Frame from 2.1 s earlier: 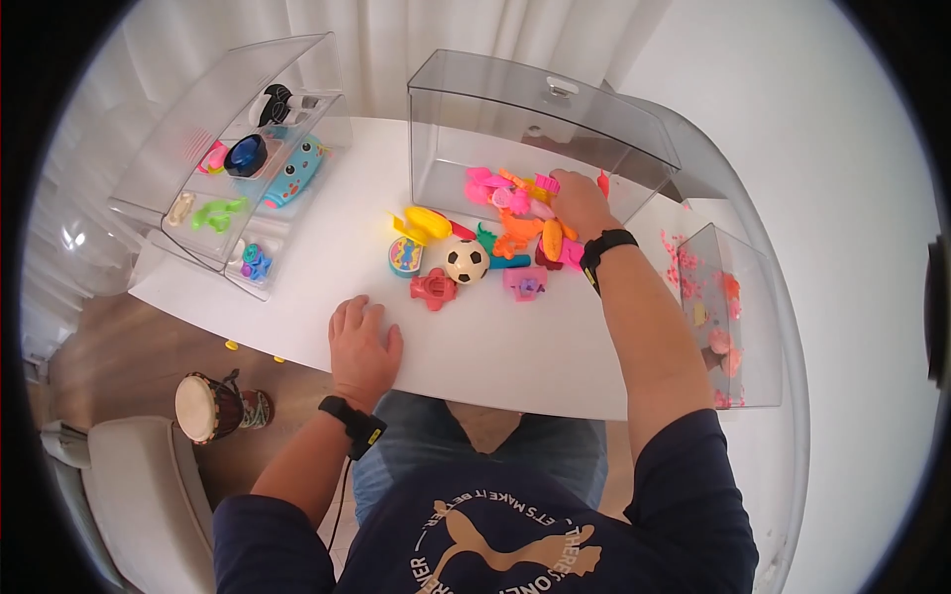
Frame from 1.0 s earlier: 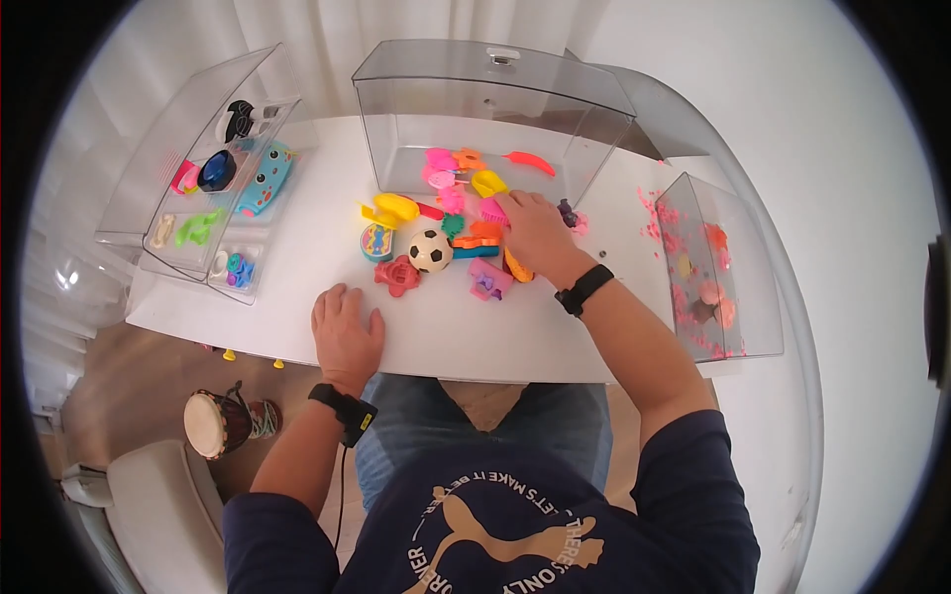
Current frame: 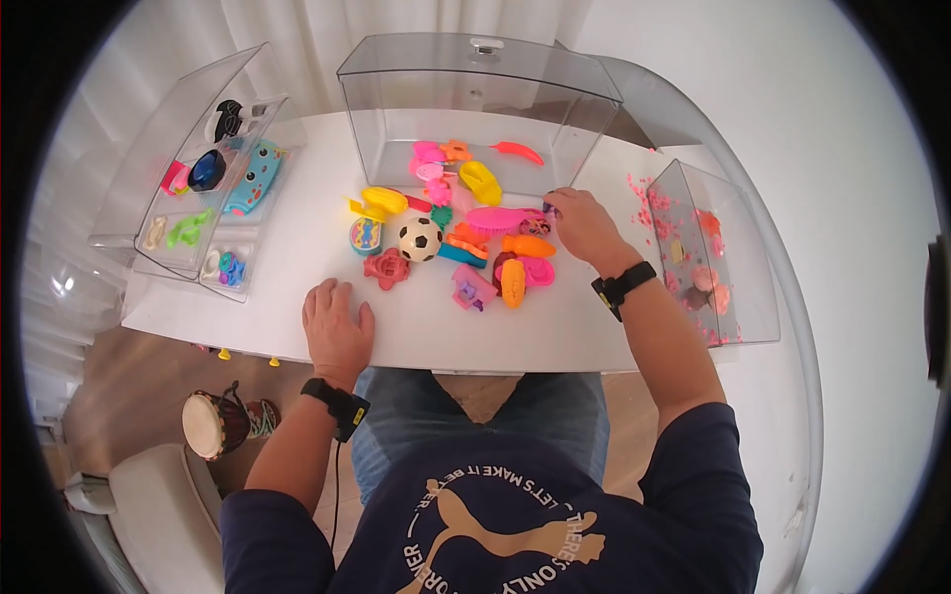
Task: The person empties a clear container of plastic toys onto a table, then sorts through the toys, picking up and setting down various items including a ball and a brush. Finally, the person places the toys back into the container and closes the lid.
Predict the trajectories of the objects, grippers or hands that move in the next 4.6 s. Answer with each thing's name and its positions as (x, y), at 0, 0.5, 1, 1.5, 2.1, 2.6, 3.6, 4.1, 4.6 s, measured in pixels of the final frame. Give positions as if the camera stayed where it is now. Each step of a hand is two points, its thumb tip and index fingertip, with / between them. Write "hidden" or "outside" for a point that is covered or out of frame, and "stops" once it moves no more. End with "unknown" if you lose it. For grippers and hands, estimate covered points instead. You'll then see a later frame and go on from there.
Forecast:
hot pink sand mold: (426, 154) (426, 154) (418, 156) (427, 167) (417, 203) (413, 214) stops
red toy chili pepper: (519, 151) (519, 151) (519, 151) (519, 151) (519, 151) (519, 151) (468, 183) (476, 200) (491, 200)
yellow sand mold: (480, 181) (480, 181) (480, 181) (480, 181) (480, 181) (480, 181) (489, 202) (492, 215) (494, 219)
right hand: (561, 212)/(549, 200) (549, 215)/(541, 201) (416, 165)/(414, 145) (422, 179)/(425, 156) (422, 208)/(415, 193) (442, 180)/(440, 169) (505, 194)/(488, 193) (510, 209)/(494, 209) (515, 185)/(513, 176)

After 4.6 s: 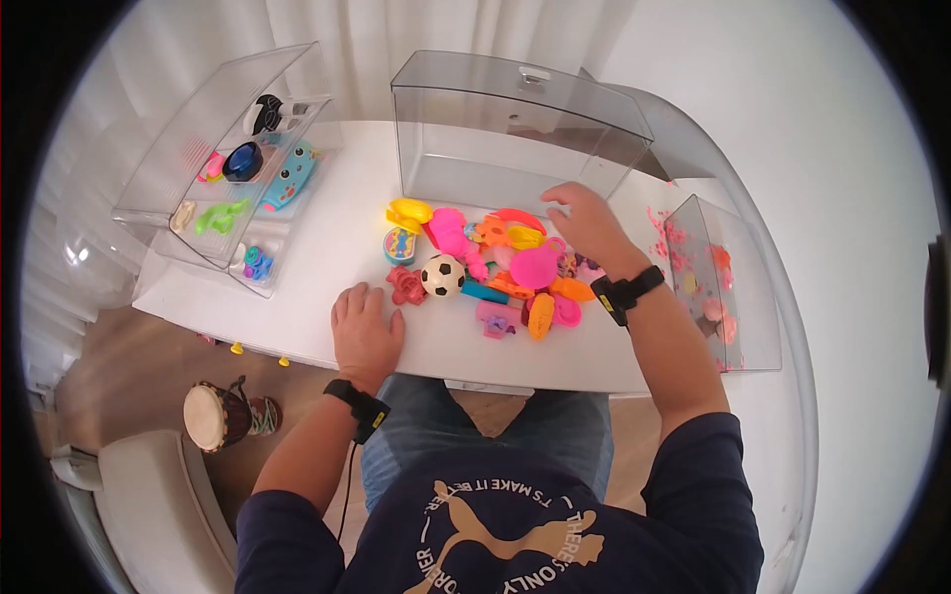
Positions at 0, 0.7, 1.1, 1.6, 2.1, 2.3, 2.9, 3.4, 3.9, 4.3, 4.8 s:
clear gray plastic container: (517, 132) (516, 139) (512, 135) (516, 108) (510, 116) (505, 132) (501, 152) (501, 157) stops
left hand: (394, 315)/(380, 293) (402, 152)/(384, 155) (405, 153)/(393, 158) (411, 138)/(408, 145) (408, 131)/(407, 144) (402, 140)/(398, 155) (395, 158)/(391, 178) (394, 161)/(385, 184) (393, 151)/(380, 165) (370, 223)/(377, 206) (409, 222)/(411, 209)
right hand: (551, 210)/(549, 202) (599, 200)/(610, 207) (603, 190)/(610, 201) (602, 158)/(608, 162) (602, 163)/(601, 165) (603, 172)/(601, 175) (605, 192)/(603, 194) (603, 193)/(601, 198) (604, 185)/(615, 184) (657, 310)/(649, 303) (641, 336)/(643, 331)

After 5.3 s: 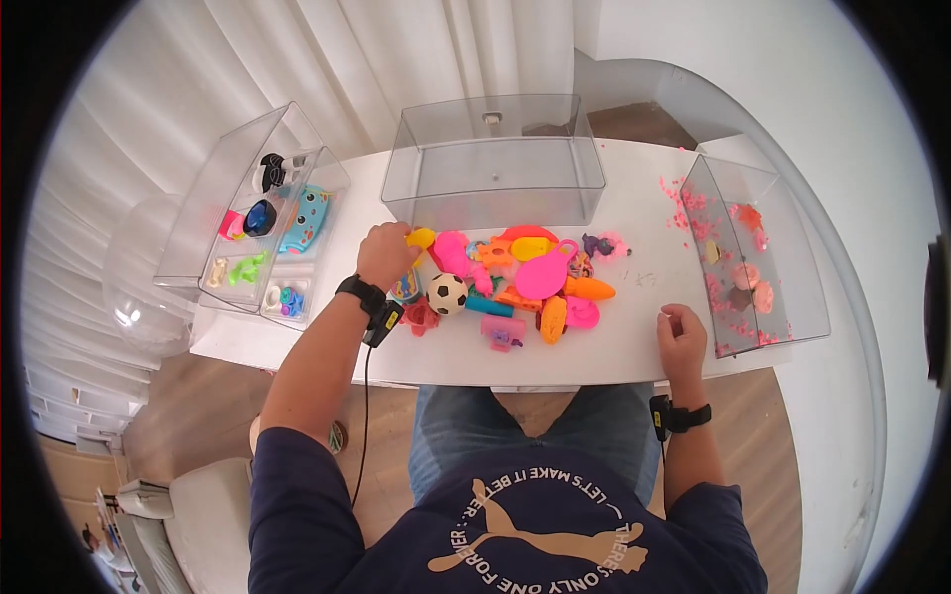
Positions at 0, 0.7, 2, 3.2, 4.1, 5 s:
yellow toy corn: (421, 238) (409, 228) (506, 193) stops
soccer ball rattle with blue handle: (450, 294) (450, 294) (450, 294) (425, 253) (441, 207) (441, 207)
yellow toy scoop: (404, 250) (404, 250) (404, 250) (404, 250) (404, 250) (410, 187)
left hand: (415, 248)/(407, 235) (415, 244)/(399, 228) (448, 261)/(443, 247) (444, 271)/(432, 231) (371, 273)/(379, 243) (381, 192)/(389, 197)

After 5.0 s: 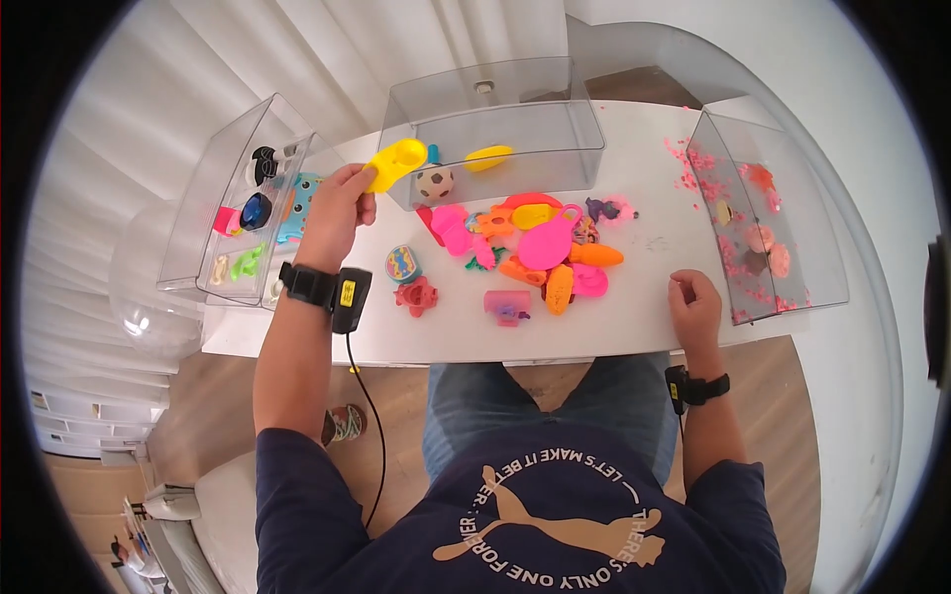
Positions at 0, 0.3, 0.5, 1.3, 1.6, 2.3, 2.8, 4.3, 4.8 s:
yellow toy scoop: (395, 162) (469, 150) stops
coral red sand mold: (416, 296) (416, 296) (416, 296) (420, 301) (421, 301) (412, 183) (496, 179) stops
hot pink sand mold: (449, 226) (449, 226) (449, 226) (449, 226) (449, 226) (449, 226) (449, 226) (444, 154) (444, 151)
left hand: (369, 171)/(378, 175) (409, 160)/(413, 152) (393, 195)/(396, 185) (422, 318)/(413, 286) (413, 317)/(414, 286) (406, 205)/(393, 177) (433, 201)/(428, 170) (406, 150)/(412, 145) (446, 233)/(464, 213)

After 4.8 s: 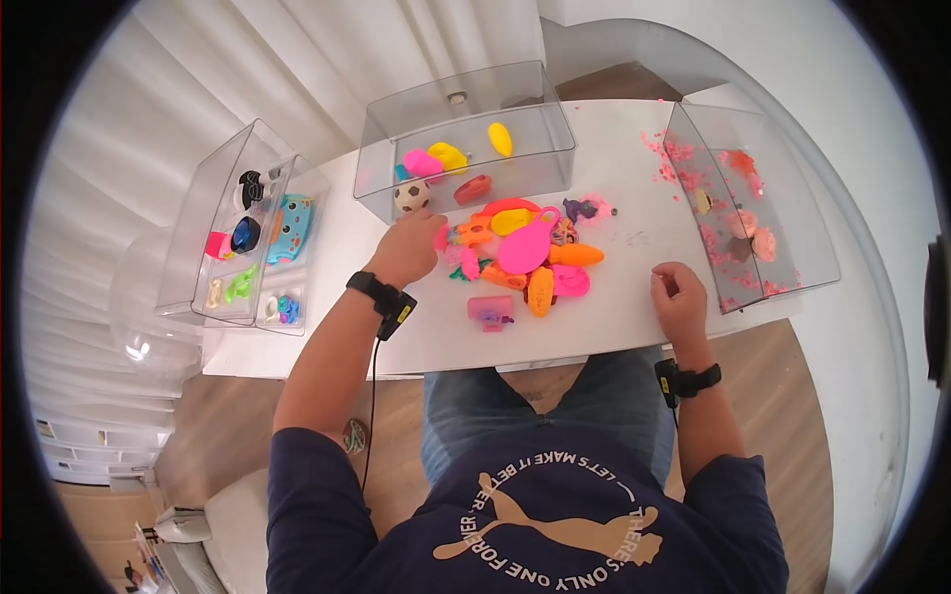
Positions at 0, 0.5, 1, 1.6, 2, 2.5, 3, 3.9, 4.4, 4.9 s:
light pink toy cup: (440, 236) (433, 237) (417, 188) (473, 139) stops
red toy knife: (409, 239) (409, 239) (409, 239) (411, 245) (403, 242) (408, 244) (417, 165) (434, 153) stops
left hand: (428, 244)/(444, 224) (421, 239)/(425, 236) (410, 179)/(415, 177) (410, 242)/(400, 239) (401, 252)/(391, 248) (395, 262)/(385, 255) (410, 200)/(401, 198) (372, 331)/(360, 322) stops
right hand: (656, 279)/(657, 272) (655, 278)/(657, 272) (655, 278)/(657, 273) (654, 277)/(656, 272) (655, 278)/(657, 273) (654, 278)/(656, 273) (654, 278)/(656, 273) (642, 278)/(643, 269) (586, 221)/(575, 192) (607, 225)/(591, 199)

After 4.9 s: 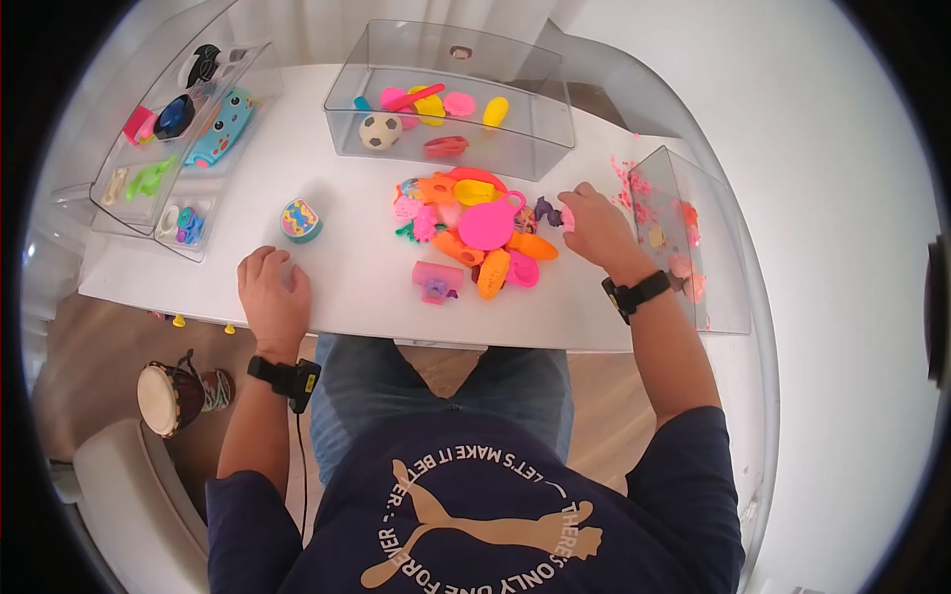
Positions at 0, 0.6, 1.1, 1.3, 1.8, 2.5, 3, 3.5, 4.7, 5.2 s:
pink toy donut: (568, 217) (565, 89) (508, 103) stops
orange animal-shaped mold: (435, 189) (435, 189) (431, 190) (430, 191) (477, 105) (501, 139) stops
red toy chili pepper: (478, 174) (478, 174) (478, 174) (478, 174) (478, 174) (478, 174) (471, 184) (474, 183) (502, 125) (502, 125)
right hand: (571, 229)/(564, 199) (551, 97)/(562, 72) (440, 200)/(444, 192) (447, 202)/(450, 196) (479, 132)/(484, 119) (493, 187)/(484, 169) (484, 184)/(478, 179) (500, 182)/(498, 183) (521, 225)/(500, 205) (524, 226)/(504, 210)

